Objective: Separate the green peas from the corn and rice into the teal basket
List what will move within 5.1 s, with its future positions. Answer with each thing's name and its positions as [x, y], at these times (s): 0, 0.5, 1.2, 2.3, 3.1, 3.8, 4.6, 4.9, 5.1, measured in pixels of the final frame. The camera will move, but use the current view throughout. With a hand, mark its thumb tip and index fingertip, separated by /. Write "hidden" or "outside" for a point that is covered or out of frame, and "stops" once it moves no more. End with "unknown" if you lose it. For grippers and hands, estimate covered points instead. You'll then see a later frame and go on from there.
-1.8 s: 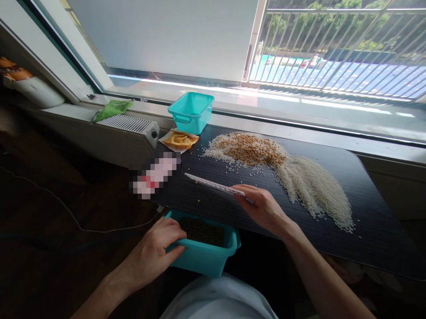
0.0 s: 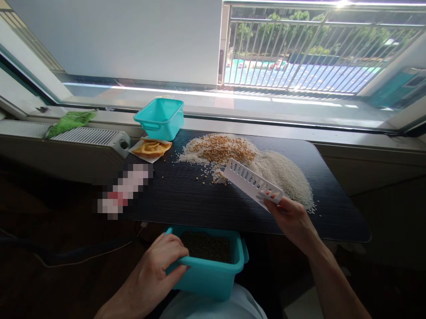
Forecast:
teal basket with green peas: [205, 260] [188, 251] [156, 244] [165, 251] [201, 261] [203, 260] stops
white slotted plastic scraper: [252, 183] [202, 181] [182, 196] [182, 205] [259, 179] [248, 188] [253, 196] stops
left hand: [184, 259]/[188, 264] [167, 252]/[172, 254] [136, 246]/[141, 246] [142, 255]/[148, 256] [177, 262]/[183, 266] [181, 258]/[187, 263] stops
right hand: [265, 199]/[259, 192] [220, 194]/[211, 193] [201, 196]/[193, 198] [202, 213]/[192, 216] [268, 194]/[264, 189] [258, 204]/[252, 196] [265, 214]/[258, 212] [265, 215]/[258, 211] [264, 217]/[257, 215]

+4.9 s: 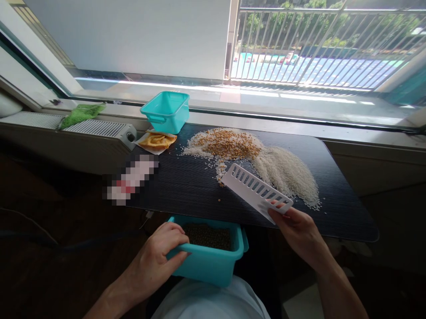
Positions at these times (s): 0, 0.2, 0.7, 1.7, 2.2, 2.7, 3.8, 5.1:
teal basket with green peas: [206, 248] [206, 248] [206, 248] [200, 247] [192, 247] [186, 250] [168, 192] [196, 282]
white slotted plastic scraper: [256, 191] [256, 193] [253, 192] [219, 171] [222, 193] [201, 222] [261, 181] [254, 173]
left hand: [185, 246]/[190, 251] [185, 245]/[190, 249] [186, 245]/[191, 249] [178, 245]/[184, 248] [168, 246]/[174, 248] [161, 257]/[167, 258] [150, 220]/[155, 217] [175, 317]/outside
right hand: [268, 209]/[261, 205] [268, 211]/[260, 209] [267, 209]/[259, 204] [234, 185]/[227, 185] [239, 208]/[231, 208] [221, 230]/[214, 228] [269, 197]/[265, 190] [266, 188]/[262, 185]

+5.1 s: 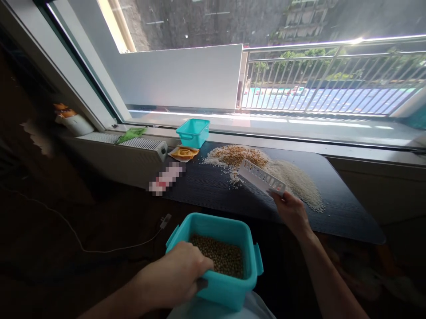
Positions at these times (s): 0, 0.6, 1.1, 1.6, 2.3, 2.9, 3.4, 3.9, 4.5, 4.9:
teal basket with green peas: [214, 257] [222, 244] [222, 240] [222, 240] [222, 240] [223, 239] [223, 239] [219, 236] [199, 230] [195, 230]
white slotted plastic scraper: [262, 179] [255, 174] [261, 181] [265, 182] [264, 183] [260, 182] [255, 181] [262, 190] [253, 192] [229, 197]
left hand: [198, 279]/[201, 285] [211, 261]/[218, 268] [212, 256]/[217, 266] [213, 254]/[217, 264] [212, 253]/[215, 258] [213, 252]/[216, 258] [213, 252]/[216, 256] [211, 248]/[212, 252] [192, 242]/[193, 248] [189, 244]/[190, 248]
right hand: [272, 191]/[269, 191] [268, 182]/[264, 185] [274, 189]/[269, 190] [277, 193]/[271, 192] [277, 195]/[272, 194] [270, 192]/[267, 191] [266, 189]/[264, 190] [274, 200]/[270, 199] [264, 203]/[261, 202] [243, 206]/[237, 208]

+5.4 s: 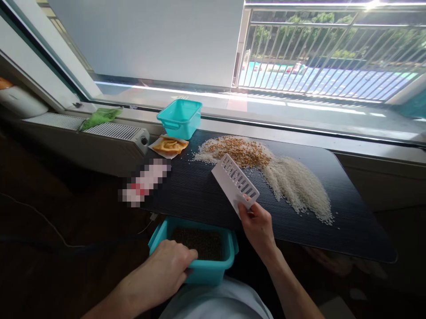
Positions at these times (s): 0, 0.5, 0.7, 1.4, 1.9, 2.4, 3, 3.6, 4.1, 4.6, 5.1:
teal basket with green peas: [194, 248] [202, 251] [205, 251] [209, 251] [210, 251] [211, 251] [195, 247] [187, 246] [163, 240] [175, 243] [191, 246]
white slotted plastic scraper: [235, 183] [288, 185] [288, 182] [262, 180] [248, 187] [258, 193] [234, 195] [222, 224] [170, 207] [240, 185] [235, 189]
left hand: [182, 267]/[187, 273] [193, 265]/[194, 273] [196, 264]/[198, 273] [201, 264]/[202, 271] [203, 263]/[203, 268] [205, 262]/[203, 266] [185, 260]/[185, 263] [174, 263]/[176, 265] [153, 255]/[154, 259] [167, 258]/[167, 263] [182, 260]/[182, 264]
right hand: [240, 203]/[235, 195] [289, 203]/[284, 204] [291, 198]/[286, 202] [274, 199]/[267, 194] [264, 204]/[255, 198] [271, 213]/[263, 207] [249, 211]/[242, 209] [240, 236]/[230, 233] [196, 210]/[185, 211] [250, 203]/[244, 199] [250, 205]/[241, 201]

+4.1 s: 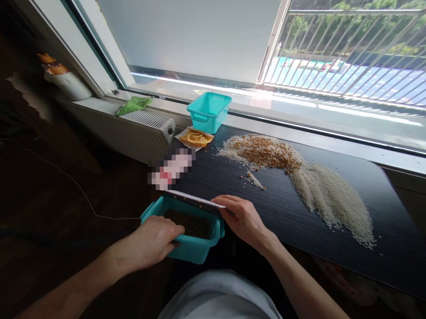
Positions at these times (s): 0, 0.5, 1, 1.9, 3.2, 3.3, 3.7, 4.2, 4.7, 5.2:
teal basket with green peas: [184, 228] [195, 233] [210, 239] [217, 243] [209, 238] [205, 236] [194, 229] [187, 226] [182, 225] [180, 224]
white slotted plastic scraper: [195, 198] [268, 187] [261, 191] [275, 189] [261, 188] [243, 182] [216, 174] [210, 174] [194, 182] [209, 170]
left hand: [175, 240]/[175, 244] [187, 245]/[187, 250] [202, 251]/[201, 254] [211, 254]/[208, 258] [201, 247]/[200, 249] [198, 245]/[197, 247] [185, 238]/[185, 243] [179, 234]/[178, 239] [174, 234]/[174, 238] [172, 234]/[172, 239]
right hand: [219, 205]/[208, 205] [279, 208]/[271, 203] [277, 210]/[267, 205] [291, 208]/[281, 206] [276, 207]/[267, 203] [262, 199]/[253, 197] [233, 181]/[223, 180] [230, 177]/[221, 177] [220, 182]/[210, 183] [227, 182]/[223, 184]

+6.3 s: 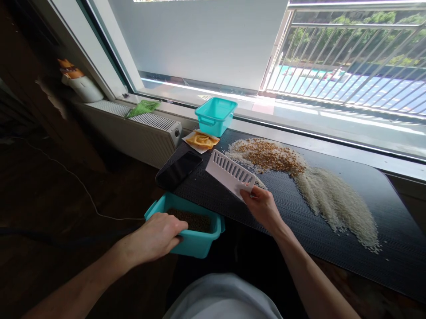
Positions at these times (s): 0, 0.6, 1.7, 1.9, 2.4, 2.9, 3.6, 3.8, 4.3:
teal basket with green peas: [185, 224] [182, 234] [256, 200] [255, 197] stops
white slotted plastic scraper: [232, 175] [240, 177] [340, 197] [339, 194] [347, 197] [343, 200] [344, 200] [341, 198] [339, 197]
left hand: [179, 236]/[177, 241] [171, 250]/[172, 258] [243, 217]/[244, 227] [257, 228]/[262, 207] [189, 172]/[183, 158] [189, 169]/[179, 153] [193, 170]/[186, 159] [189, 170]/[183, 158] [191, 171]/[180, 155]
right hand: [241, 190]/[235, 191] [245, 195]/[241, 193] [336, 218]/[328, 215] [338, 217]/[329, 216] [340, 219]/[336, 221] [339, 222]/[335, 221] [340, 222]/[335, 224] [336, 220]/[332, 221] [334, 220]/[333, 221]

